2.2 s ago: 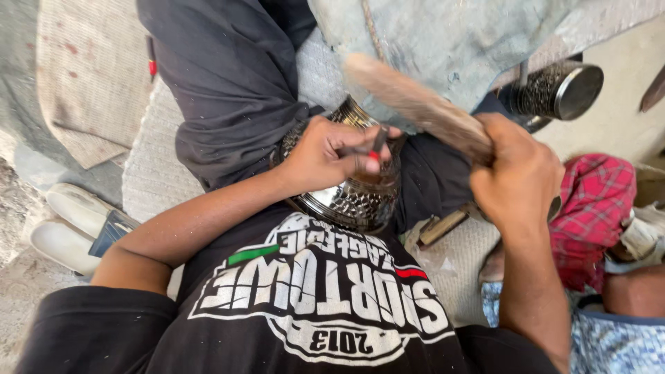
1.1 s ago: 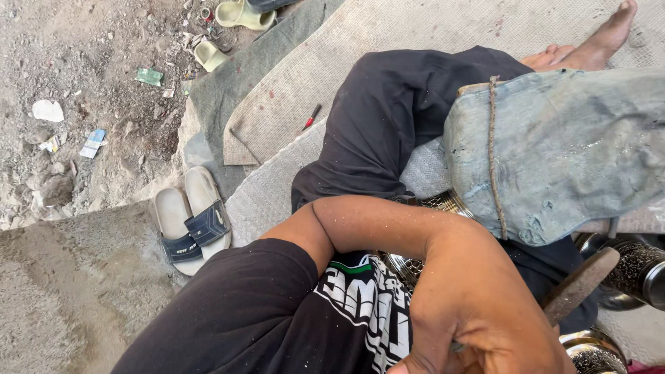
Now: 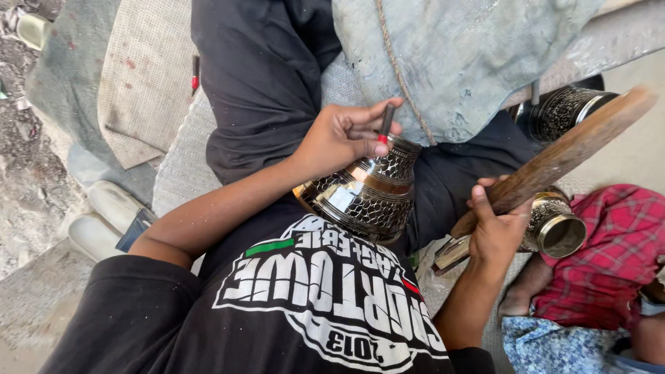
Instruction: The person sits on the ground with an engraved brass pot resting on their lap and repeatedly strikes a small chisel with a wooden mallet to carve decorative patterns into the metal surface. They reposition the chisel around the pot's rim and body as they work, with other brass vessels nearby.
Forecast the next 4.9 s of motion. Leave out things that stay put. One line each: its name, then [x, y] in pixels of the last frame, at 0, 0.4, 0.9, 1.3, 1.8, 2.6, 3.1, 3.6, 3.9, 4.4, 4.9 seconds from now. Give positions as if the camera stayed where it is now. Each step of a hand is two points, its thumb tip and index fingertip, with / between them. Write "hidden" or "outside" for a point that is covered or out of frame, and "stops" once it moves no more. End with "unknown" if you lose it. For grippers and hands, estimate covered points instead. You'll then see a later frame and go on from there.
wooden mallet stick: [556, 161] [494, 101] [440, 117] [441, 117] [457, 99] [440, 100] [449, 77] [517, 122] [501, 124] [482, 111] [473, 122]
small chisel with red band: [384, 131] [381, 141] [381, 145] [379, 145] [371, 135] [371, 135] [368, 136] [387, 133] [392, 142] [396, 142] [398, 140]
left hand: [383, 149]/[398, 100] [381, 153]/[392, 117] [379, 154]/[390, 133] [377, 150]/[389, 132] [373, 145]/[383, 113] [371, 145]/[382, 114] [370, 150]/[382, 118] [385, 146]/[401, 107] [389, 152]/[411, 124] [387, 151]/[410, 130] [385, 147]/[409, 131]
right hand: [474, 191]/[508, 178] [493, 154]/[520, 127] [482, 133]/[478, 102] [484, 137]/[481, 106] [514, 127]/[501, 95] [484, 124]/[476, 90] [487, 138]/[479, 111] [453, 168]/[492, 149] [476, 171]/[504, 149] [475, 163]/[488, 131] [480, 174]/[487, 149]

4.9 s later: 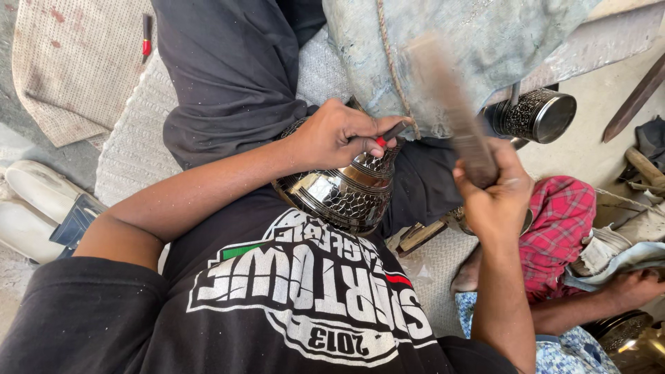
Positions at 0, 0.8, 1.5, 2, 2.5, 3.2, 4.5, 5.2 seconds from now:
wooden mallet stick: [459, 123] [459, 111] [462, 118] [568, 98] [564, 122] [451, 144] [475, 139] [455, 150]
small chisel with red band: [387, 136] [392, 138] [394, 136] [395, 135] [395, 135] [394, 137] [401, 140] [403, 139]
left hand: [373, 142]/[399, 127] [374, 136]/[381, 145] [369, 136]/[410, 123] [383, 141]/[414, 120] [386, 145]/[413, 123] [380, 140]/[408, 127] [377, 138]/[422, 130] [378, 141]/[425, 130]
right hand: [461, 174]/[471, 151] [471, 156]/[494, 130] [468, 166]/[477, 142] [461, 155]/[482, 133] [466, 143]/[494, 124] [461, 182]/[475, 163] [460, 163]/[484, 148] [457, 195]/[474, 178]

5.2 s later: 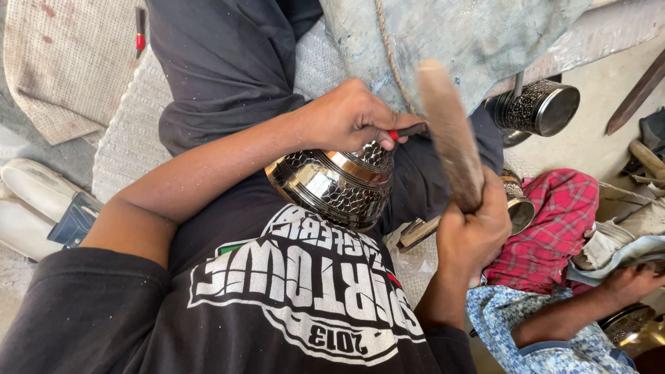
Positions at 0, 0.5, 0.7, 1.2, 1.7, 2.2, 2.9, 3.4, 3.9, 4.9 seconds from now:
wooden mallet stick: [454, 143] [435, 142] [549, 152] [520, 111] [466, 126] [441, 137] [479, 102] [437, 120] [489, 104] [464, 103]
small chisel with red band: [401, 132] [387, 135] [386, 135] [386, 134] [386, 134] [381, 129] [379, 125] [378, 126] [377, 125] [378, 120]
left hand: [376, 135]/[423, 123] [377, 148]/[410, 124] [378, 150]/[407, 123] [376, 150]/[407, 123] [374, 147]/[403, 126] [373, 135]/[402, 114] [378, 133]/[397, 110] [375, 137]/[395, 113] [372, 134]/[393, 113] [376, 132]/[395, 106]
right hand: [456, 189]/[473, 171] [458, 186]/[466, 157] [454, 162]/[491, 141] [442, 159]/[464, 142] [446, 176]/[463, 148] [456, 185]/[467, 159] [457, 142]/[471, 114] [465, 161]/[475, 131] [464, 154]/[477, 133] [487, 143]/[499, 117]

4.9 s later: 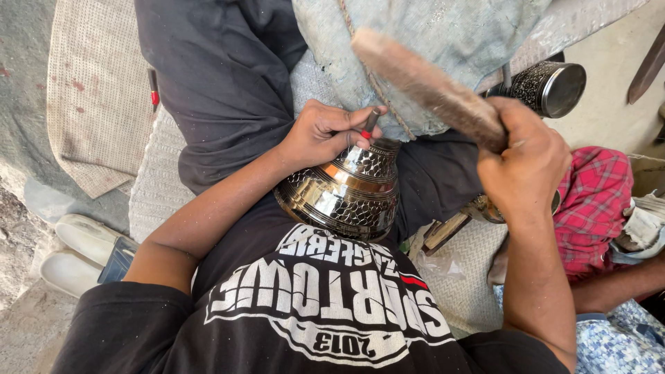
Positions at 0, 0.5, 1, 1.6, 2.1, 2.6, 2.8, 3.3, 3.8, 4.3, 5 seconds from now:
wooden mallet stick: [447, 99] [430, 104] [430, 91] [502, 79] [440, 86] [426, 118] [427, 118] [441, 109] [439, 129] [424, 178] [415, 167]
small chisel with red band: [368, 129] [366, 129] [366, 131] [367, 131] [366, 130] [364, 130] [363, 130] [363, 129] [367, 131] [319, 91] [307, 97]
left hand: [368, 140]/[381, 113] [366, 141]/[378, 114] [366, 140]/[379, 116] [365, 141]/[377, 114] [364, 140]/[376, 114] [363, 140]/[377, 115] [364, 140]/[377, 120] [362, 140]/[375, 115] [364, 137]/[378, 120] [333, 93]/[333, 59] [320, 98]/[314, 71]
right hand: [479, 133]/[484, 106] [463, 127]/[471, 101] [461, 138]/[461, 111] [455, 115]/[468, 91] [464, 137]/[462, 101] [474, 156]/[472, 123] [475, 154]/[472, 116] [498, 146]/[490, 107] [495, 180]/[491, 132] [392, 216]/[405, 202] [390, 202]/[386, 179]

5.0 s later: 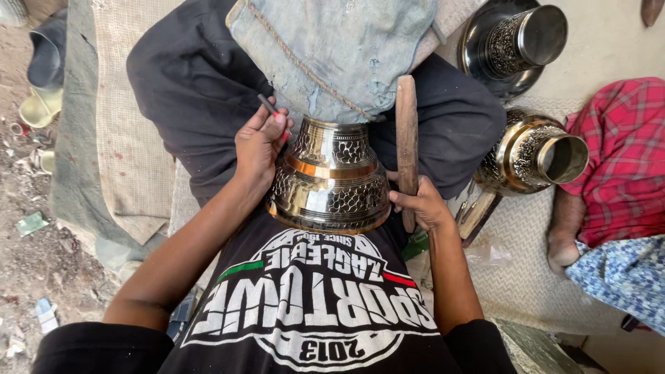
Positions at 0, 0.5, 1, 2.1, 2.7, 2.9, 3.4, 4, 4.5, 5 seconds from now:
wooden mallet stick: [407, 154] [457, 130] [443, 119] [421, 121] [452, 93] [452, 92] [402, 122] [389, 131] [432, 120] [440, 121]
small chisel with red band: [274, 113] [321, 113] [360, 140] [360, 140] [355, 137] [354, 138] [355, 138] stops
left hand: [283, 109]/[277, 90] [324, 128]/[323, 91] [350, 155]/[377, 119] [344, 151]/[377, 120] [340, 148]/[368, 114] [342, 151]/[365, 119] [337, 150]/[368, 118] [333, 148]/[365, 125] [336, 148]/[359, 130] [339, 152]/[369, 125]
right hand: [388, 194]/[384, 174] [413, 170]/[430, 147] [405, 173]/[428, 145] [422, 161]/[429, 142] [429, 142]/[450, 110] [422, 145]/[436, 118] [423, 153]/[424, 128] [414, 148]/[427, 122] [420, 160]/[428, 136] [427, 166]/[441, 141]

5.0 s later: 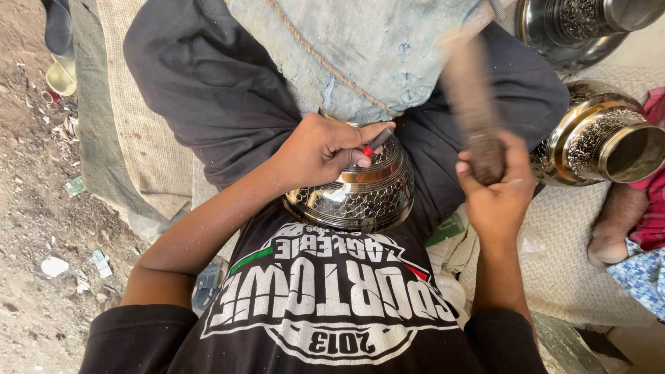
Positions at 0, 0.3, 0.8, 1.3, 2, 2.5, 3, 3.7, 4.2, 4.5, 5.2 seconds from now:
wooden mallet stick: [476, 114] [533, 109] [535, 114] [494, 93] [412, 116] [413, 105] [412, 108] [448, 121] [417, 121] [433, 106] [471, 75]
small chisel with red band: [373, 145] [375, 149] [338, 116] [358, 138] [359, 138] [357, 138] [354, 138] [346, 136] stops
left hand: [355, 153]/[389, 127] [357, 155]/[394, 133] [344, 135]/[345, 90] [345, 143]/[368, 114] [347, 144]/[368, 114] [348, 144]/[367, 112] [351, 147]/[365, 114] [347, 148]/[351, 117] [342, 140]/[348, 114] [348, 143]/[351, 110] [342, 142]/[354, 114]
right hand: [456, 166]/[475, 140] [445, 165]/[463, 150] [455, 168]/[485, 151] [460, 151]/[491, 120] [445, 132]/[458, 109] [446, 128]/[452, 103] [449, 137]/[455, 112] [494, 164]/[493, 127] [468, 147]/[462, 108] [492, 137]/[482, 98] [433, 129]/[439, 100]

